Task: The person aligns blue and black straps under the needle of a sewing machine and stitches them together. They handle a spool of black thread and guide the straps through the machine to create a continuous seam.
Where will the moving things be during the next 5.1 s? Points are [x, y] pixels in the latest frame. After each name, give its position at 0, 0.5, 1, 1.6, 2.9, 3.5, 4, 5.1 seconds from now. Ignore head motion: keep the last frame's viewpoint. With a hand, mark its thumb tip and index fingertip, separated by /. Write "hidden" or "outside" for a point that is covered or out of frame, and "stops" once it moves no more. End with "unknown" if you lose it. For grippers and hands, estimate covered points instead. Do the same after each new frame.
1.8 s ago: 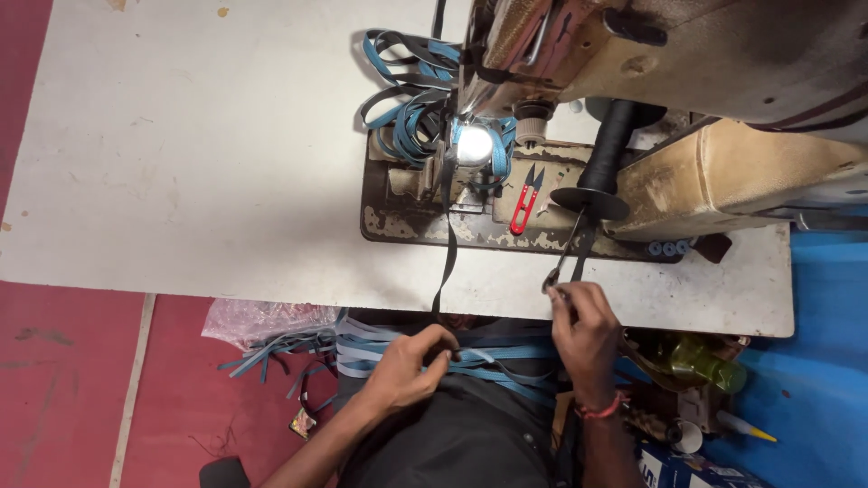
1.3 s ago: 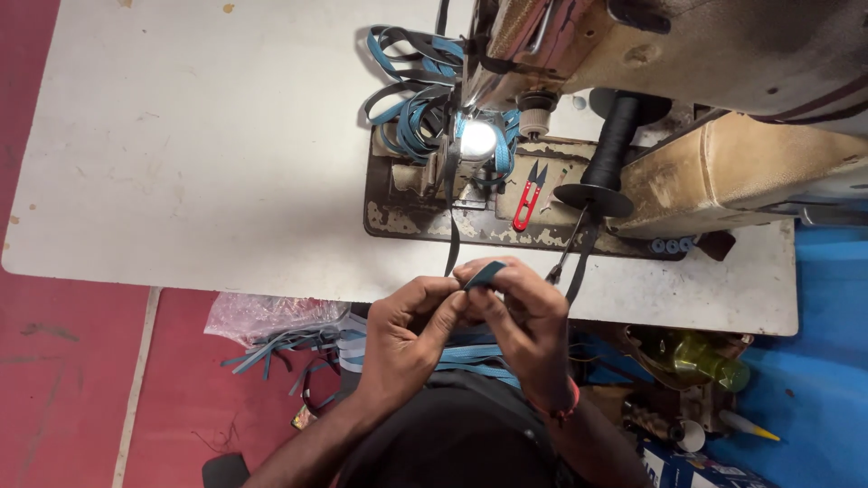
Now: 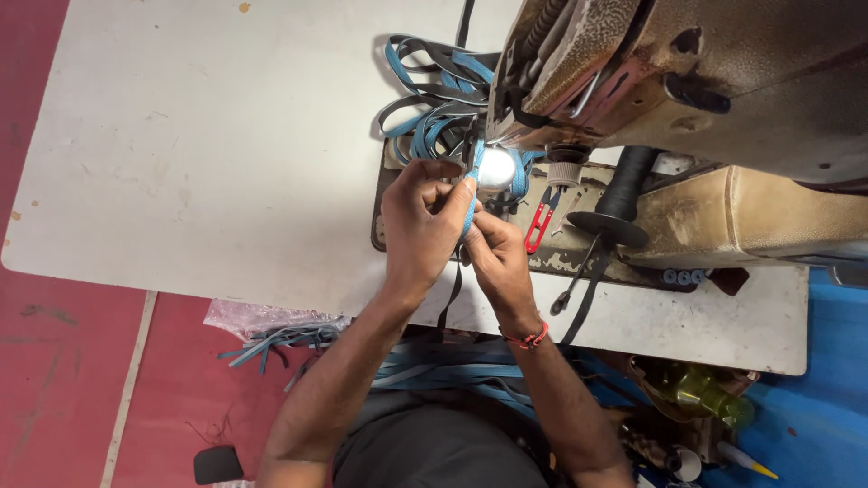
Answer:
blue strap: [472, 197] [478, 173] [474, 180] stops
long black strap: [457, 278] [456, 285] [444, 314] [455, 291] [441, 316] stops
left hand: [468, 181]/[460, 172] [472, 181]/[463, 173] [470, 198]/[465, 182] [464, 204]/[460, 178] stops
right hand: [461, 221]/[450, 235] [461, 226]/[450, 237] [468, 211]/[451, 202] [466, 207]/[449, 201] unknown

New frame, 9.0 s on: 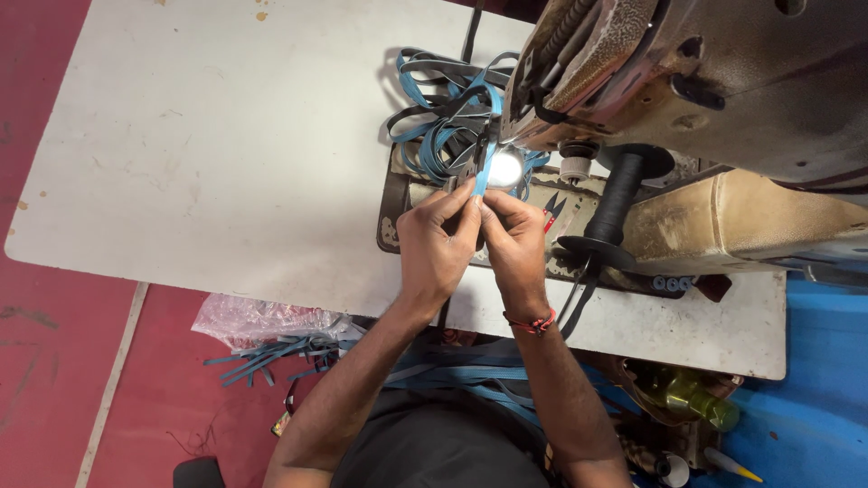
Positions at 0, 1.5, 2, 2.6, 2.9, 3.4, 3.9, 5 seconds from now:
blue strap: [483, 178] [482, 177] [483, 178] [482, 178] [482, 178] [483, 179] [483, 179] [491, 161]
left hand: [476, 201]/[475, 175] [476, 202]/[474, 175] [476, 203]/[472, 176] [475, 203]/[471, 175] [475, 202]/[471, 175] [475, 202]/[473, 176] [476, 203]/[472, 175] [485, 182]/[481, 188]

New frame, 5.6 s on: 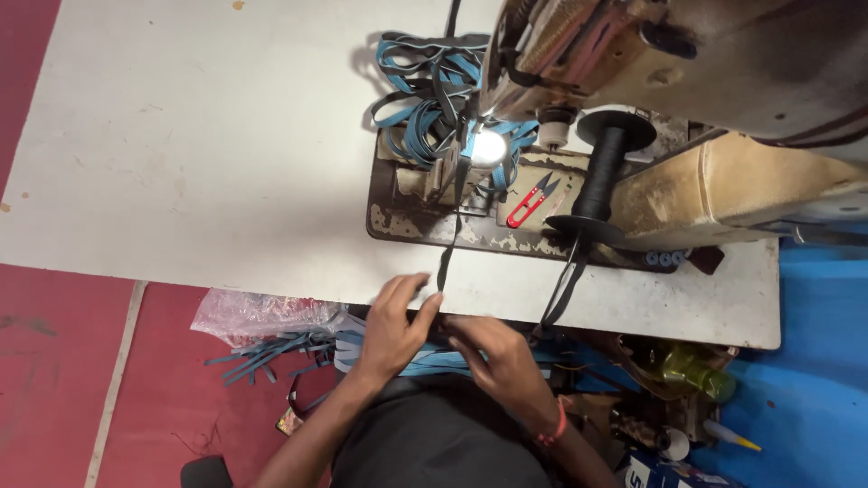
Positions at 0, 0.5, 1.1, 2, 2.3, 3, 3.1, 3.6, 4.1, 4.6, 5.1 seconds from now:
blue strap: hidden [444, 355] [443, 363] [481, 304] [468, 287] [474, 244] [477, 232] [463, 174] [464, 171] [464, 155] [464, 158]
long black strap: [449, 252] [449, 252] [449, 252] [449, 252] [449, 252] [449, 252] [449, 252] [444, 277] [441, 284] [438, 298] [443, 292]
left hand: [438, 299]/[432, 289] [417, 345]/[425, 334] [424, 357]/[433, 343] [416, 324]/[423, 314] [431, 314]/[435, 286] [470, 258]/[474, 238] [467, 239]/[470, 231] [459, 171]/[456, 170] [455, 163]/[453, 165] [460, 165]/[452, 160] [457, 174]/[455, 154]
right hand: [456, 342]/[453, 322] [459, 371]/[455, 353] [452, 367]/[449, 346] [530, 283]/[535, 265] [529, 276]/[526, 268] [477, 265]/[470, 256] [472, 257]/[465, 253] [460, 195]/[448, 192] [460, 193]/[448, 195] [462, 186]/[447, 180] [461, 183]/[447, 175]

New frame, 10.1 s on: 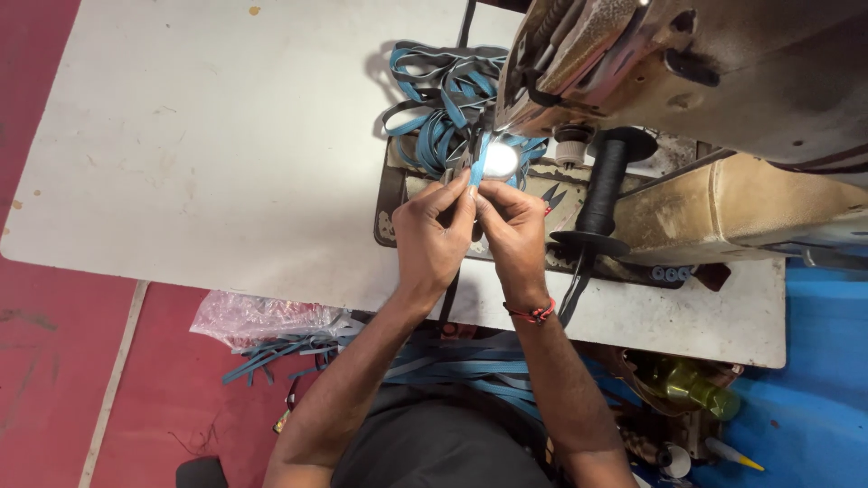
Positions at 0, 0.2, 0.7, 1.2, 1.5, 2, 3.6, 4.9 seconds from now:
long black strap: [449, 298] [446, 297] [441, 300] [441, 300] [443, 298] [441, 299] [442, 294] [453, 280]

